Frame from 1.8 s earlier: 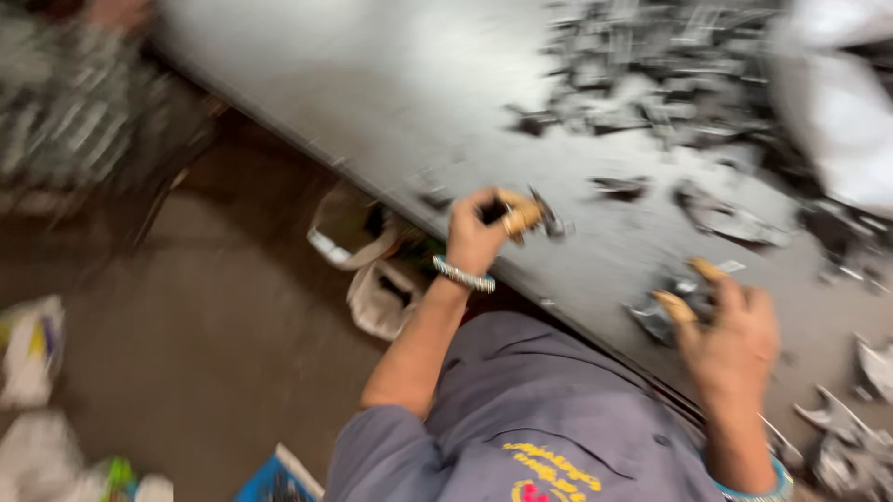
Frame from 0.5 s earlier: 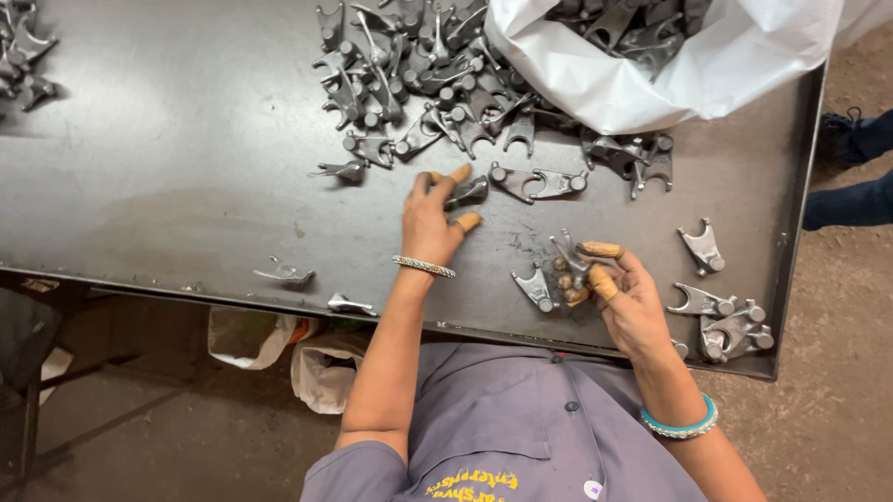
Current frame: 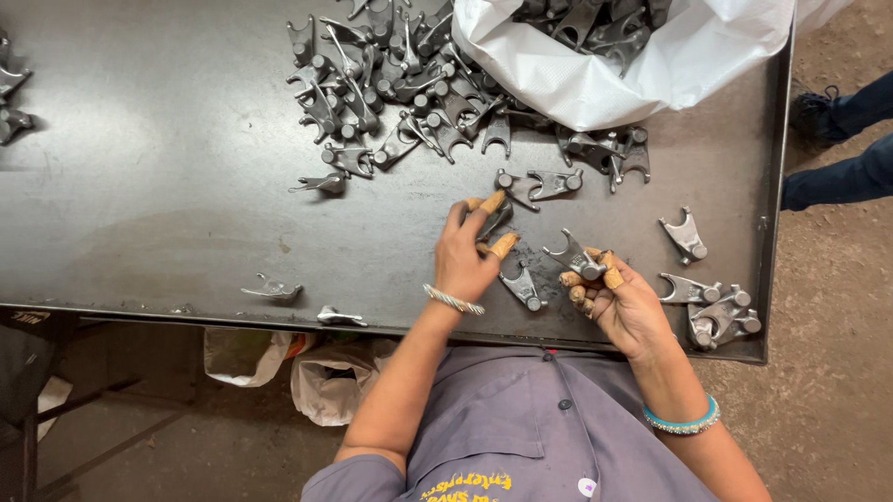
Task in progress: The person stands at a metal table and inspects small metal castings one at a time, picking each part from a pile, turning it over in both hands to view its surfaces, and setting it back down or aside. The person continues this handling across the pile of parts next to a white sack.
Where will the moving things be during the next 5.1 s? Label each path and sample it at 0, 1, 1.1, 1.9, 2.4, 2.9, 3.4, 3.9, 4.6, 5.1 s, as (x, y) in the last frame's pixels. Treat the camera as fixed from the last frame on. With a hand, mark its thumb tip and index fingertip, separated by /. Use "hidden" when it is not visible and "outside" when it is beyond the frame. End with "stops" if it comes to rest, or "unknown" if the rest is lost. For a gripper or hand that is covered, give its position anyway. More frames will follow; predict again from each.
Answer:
forked metal casting: (493, 219) (503, 227) (503, 227) (513, 245) (517, 258) (548, 257) (535, 255) (502, 261) (159, 375) hidden
forked metal casting: (555, 183) (548, 247) (517, 253) (172, 367) (376, 231) stops
forked metal casting: (274, 290) (274, 290) (274, 290) (274, 290) (274, 290) (274, 290) (274, 290) (274, 290) (274, 290) (251, 284)
left hand: (506, 242)/(490, 207) (517, 262)/(503, 231) (512, 262)/(502, 248) (162, 367)/(172, 377) (134, 324)/(142, 321) (435, 233)/(443, 224) (499, 257)/(502, 246) (478, 255)/(482, 253) (149, 376)/(149, 378) (300, 285)/(200, 237)
right hand: (608, 259)/(583, 253) (552, 263)/(574, 237) (530, 276)/(546, 244) (524, 226)/(526, 217) (523, 278)/(536, 239) (578, 255)/(568, 254) (569, 251)/(554, 252) (529, 255)/(523, 249) (504, 213)/(502, 184) (512, 206)/(511, 196)

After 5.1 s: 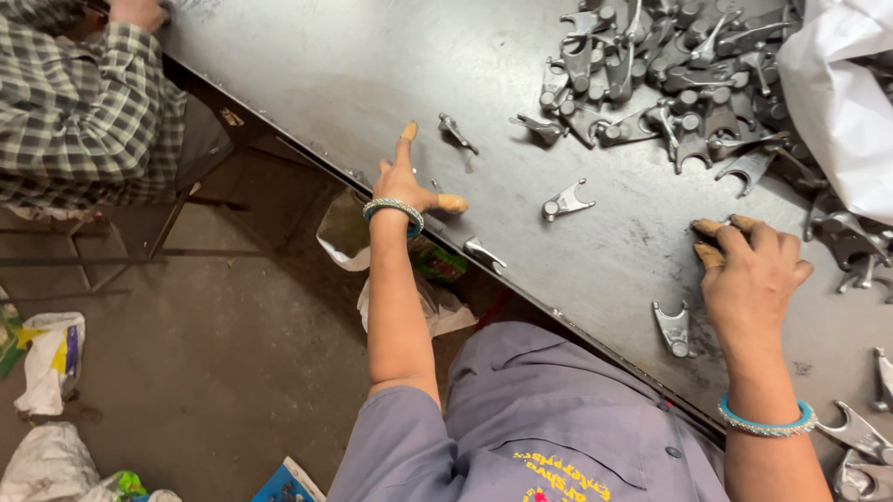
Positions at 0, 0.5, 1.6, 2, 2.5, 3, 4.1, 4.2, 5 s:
forked metal casting: (567, 202) (567, 202) (734, 300) (741, 288) (747, 296) (790, 350) (771, 340) (770, 340) (645, 290)
forked metal casting: hidden hidden (762, 362) (672, 328) (558, 301) (656, 315) (668, 328) (666, 328) hidden
forked metal casting: (455, 132) (497, 139) (725, 243) (721, 237) stops
forked metal casting: (430, 187) hidden (600, 273) (610, 279) (610, 279) (693, 299) (720, 308) (720, 308) (702, 297)
left hand: (459, 211)/(406, 124) (509, 184)/(496, 105) (708, 286)/(697, 241) (664, 275)/(676, 287) (574, 288)/(568, 250) (674, 308)/(677, 266) (675, 305)/(682, 292) (674, 305)/(680, 293) (612, 236)/(657, 267)
right hand: (705, 252)/(711, 242) (704, 253)/(708, 244) (799, 361)/(796, 341) (713, 313)/(738, 295) (733, 323)/(763, 302) (805, 373)/(787, 343) (745, 362)/(806, 362) (746, 362)/(805, 361) (701, 312)/(732, 282)

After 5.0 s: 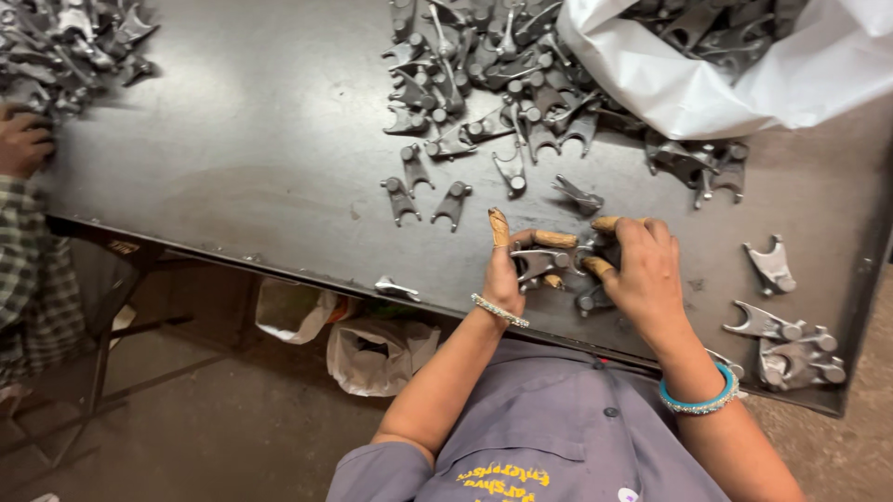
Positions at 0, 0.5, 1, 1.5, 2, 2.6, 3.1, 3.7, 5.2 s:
forked metal casting: (539, 262) (537, 253) (530, 258) (541, 266) (552, 267) (633, 222) hidden hidden hidden
forked metal casting: (592, 248) (598, 252) (646, 271) (654, 274) hidden hidden hidden hidden hidden
left hand: (500, 223)/(549, 235) (480, 217)/(542, 223) (485, 224)/(542, 231) (494, 226)/(560, 235) (499, 220)/(561, 218) (610, 134)/(690, 182) (681, 230)/(673, 190) (305, 266)/(300, 274) (468, 161)/(441, 61)
right hand: (592, 262)/(603, 228) (621, 264)/(634, 241) (682, 274)/(683, 239) (677, 271)/(660, 255) (644, 237)/(673, 178) (755, 268)/(778, 254) (669, 268)/(711, 243) (571, 226)/(583, 182) (581, 228)/(602, 204)

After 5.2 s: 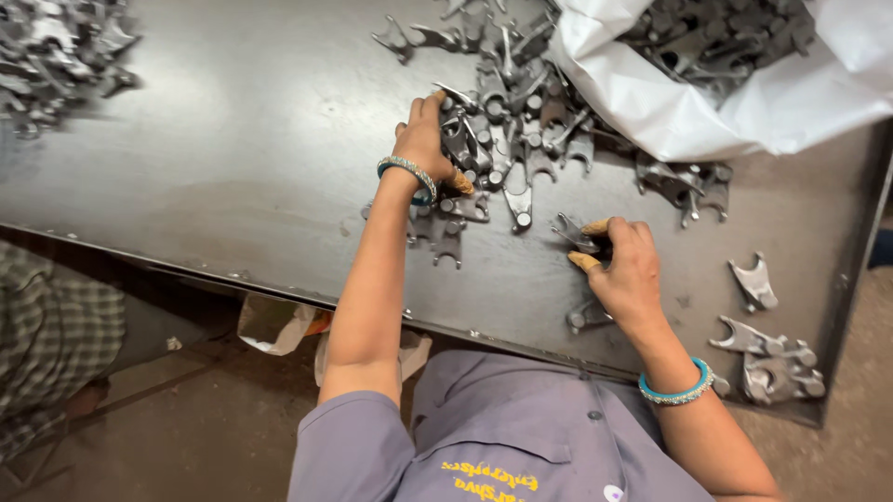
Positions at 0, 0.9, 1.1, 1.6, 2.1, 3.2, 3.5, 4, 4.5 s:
forked metal casting: (573, 234) (638, 287) (653, 295) (682, 304) (662, 300) (551, 318) (545, 316) (555, 324) (516, 308)
forked metal casting: hidden hidden hidden (613, 257) (614, 259) (650, 289) (675, 295) (567, 296) (523, 285)
forked metal casting: hidden hidden hidden hidden hidden (604, 264) (604, 264) (604, 264) (628, 292)
left hand: (465, 187)/(439, 91) (469, 285)/(411, 210) (518, 293)/(454, 223) (596, 263)/(573, 202) (617, 300)/(618, 282) (567, 275)/(582, 274) (553, 265)/(577, 275) (550, 262)/(592, 281) (502, 249)/(534, 263)
right hand: (574, 254)/(594, 233) (668, 307)/(660, 271) (691, 297)/(660, 285) (719, 309)/(691, 313) (695, 304)/(667, 295) (636, 310)/(662, 299) (695, 306)/(692, 295) (622, 294)/(626, 275) (623, 311)/(648, 282)

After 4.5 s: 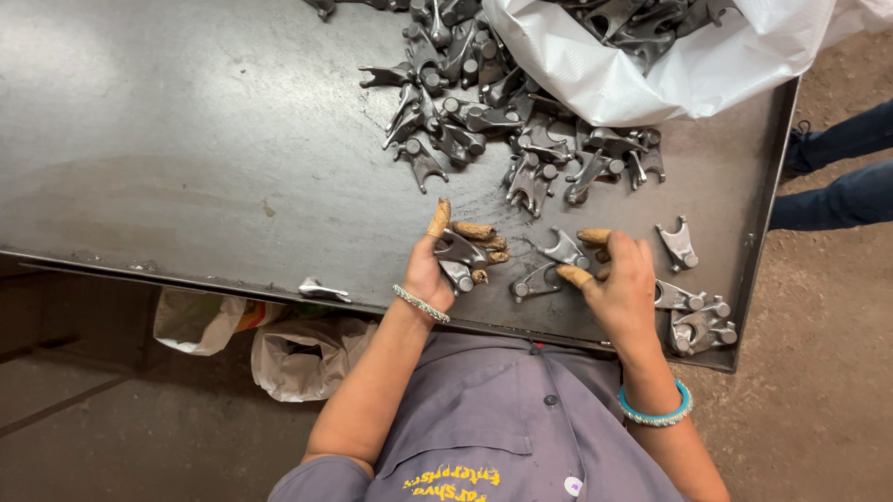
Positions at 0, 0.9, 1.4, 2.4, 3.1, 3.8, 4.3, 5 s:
forked metal casting: (456, 275) (483, 284) (478, 283) hidden hidden hidden hidden hidden
forked metal casting: (462, 251) (488, 260) (485, 260) hidden hidden hidden hidden hidden
forked metal casting: (564, 250) (598, 251) (610, 247) (497, 272) (496, 277) (493, 279) (494, 280) (485, 281)
forked metal casting: (585, 177) (585, 177) (585, 177) (583, 185) (584, 250) (583, 251) (587, 253) (516, 263)
left hand: (439, 214)/(473, 228) (472, 227)/(512, 242) (467, 221)/(516, 242) (481, 222)/(522, 240) (483, 226)/(523, 244) (482, 229)/(520, 248) (484, 236)/(520, 245) (496, 262)/(492, 256)
right hand: (559, 269)/(582, 238) (610, 266)/(597, 248) (599, 269)/(603, 244) (563, 218)/(578, 188) (615, 259)/(598, 242) (583, 273)/(598, 255) (576, 279)/(596, 266) (523, 289)/(534, 258)

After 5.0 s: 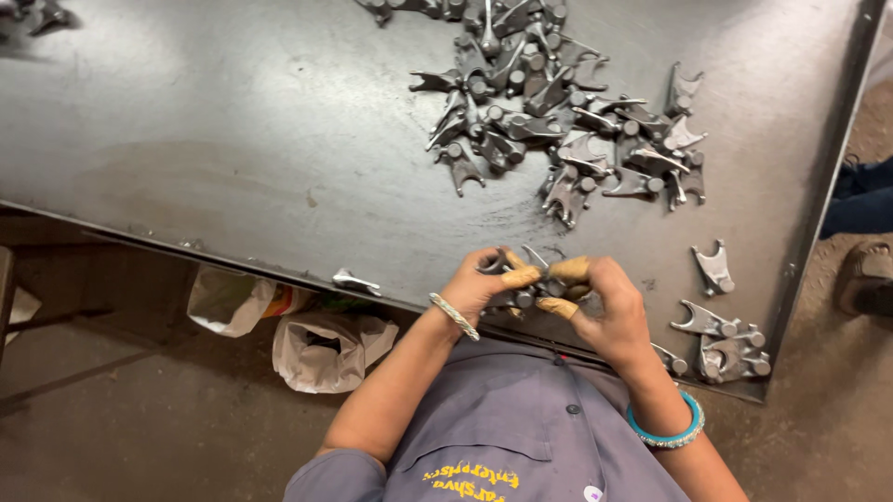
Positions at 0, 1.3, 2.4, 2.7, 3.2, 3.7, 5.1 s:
forked metal casting: (513, 289) (179, 304) (514, 277) (536, 284) (499, 261) (518, 277) (501, 270)
forked metal casting: hidden (565, 245) (619, 268) (585, 265) (482, 229) (509, 239) (483, 245)
forked metal casting: hidden hidden (571, 272) (570, 271) (568, 271) (608, 279) (509, 261)
forked metal casting: hidden (553, 216) (553, 216) (553, 216) (553, 216) (553, 216) (595, 261)
left hand: (525, 271)/(522, 264) (136, 285)/(160, 274) (520, 239)/(540, 243) (528, 245)/(550, 246) (508, 233)/(521, 208) (530, 249)/(538, 228) (500, 237)/(530, 238)
right hand: (551, 299)/(566, 269) (556, 261)/(577, 220) (636, 273)/(624, 274) (611, 273)/(600, 265) (566, 293)/(586, 266) (628, 293)/(619, 274) (603, 271)/(618, 245)

